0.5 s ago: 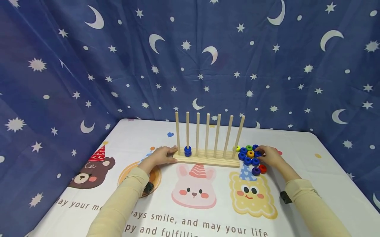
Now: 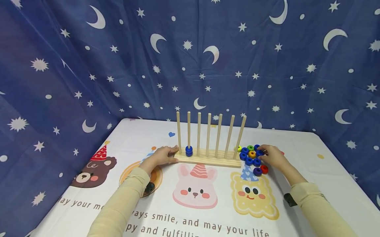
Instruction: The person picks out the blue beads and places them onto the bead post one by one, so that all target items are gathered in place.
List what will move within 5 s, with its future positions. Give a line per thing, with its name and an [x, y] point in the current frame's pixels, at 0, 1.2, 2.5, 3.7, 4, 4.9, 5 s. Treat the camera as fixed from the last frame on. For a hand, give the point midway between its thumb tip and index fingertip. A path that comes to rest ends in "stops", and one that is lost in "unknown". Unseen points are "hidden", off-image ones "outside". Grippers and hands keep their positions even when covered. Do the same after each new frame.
blue bead: [260, 153] [250, 149] [234, 148] [207, 140] [204, 136] [193, 120] [190, 118]
right hand: [257, 155] [247, 149] [232, 149] [205, 141] [202, 136] [191, 121] [188, 119]

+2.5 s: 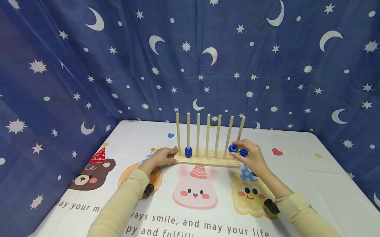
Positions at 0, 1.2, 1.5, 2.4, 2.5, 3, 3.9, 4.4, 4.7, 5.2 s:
blue bead: [233, 149] [207, 141] [203, 137] [192, 121] [189, 119] [189, 111] [188, 110] [188, 110] [188, 146] [188, 146]
right hand: [231, 149] [204, 142] [202, 137] [191, 121] [188, 119] [187, 111] stops

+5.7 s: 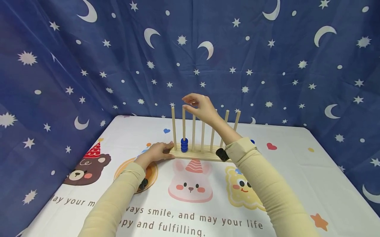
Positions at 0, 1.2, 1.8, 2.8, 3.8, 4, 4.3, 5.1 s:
right hand: [182, 103] [209, 93] [227, 91] [246, 110] [247, 135] [248, 137] [249, 140] [250, 142]

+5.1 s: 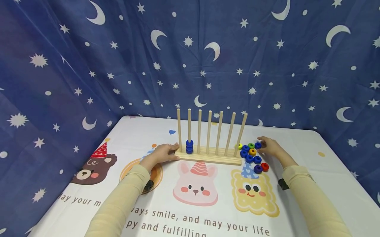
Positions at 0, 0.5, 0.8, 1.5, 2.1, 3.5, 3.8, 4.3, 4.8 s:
blue bead: [258, 145] [259, 145] [261, 145] [261, 143] [262, 142] [251, 135] [244, 136] [235, 136] [224, 130]
right hand: [257, 145] [257, 147] [258, 146] [259, 144] [259, 142] [251, 135] [245, 136] [236, 136] [224, 130]

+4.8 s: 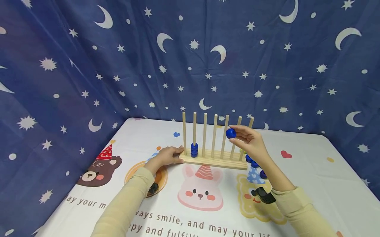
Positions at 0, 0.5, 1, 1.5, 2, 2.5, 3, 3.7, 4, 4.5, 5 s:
blue bead: [231, 134] [219, 127] [212, 120] [209, 114] [202, 111] [198, 107] [194, 107] [194, 110] [195, 142] stops
right hand: [230, 134] [218, 127] [211, 121] [208, 114] [200, 113] [197, 108] [193, 107] [192, 111] stops

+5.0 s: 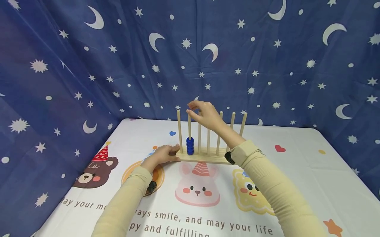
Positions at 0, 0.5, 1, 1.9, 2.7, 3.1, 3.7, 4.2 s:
right hand: [186, 109] [187, 111] [193, 113] [219, 120] [246, 135] [252, 140] [257, 147] [259, 155]

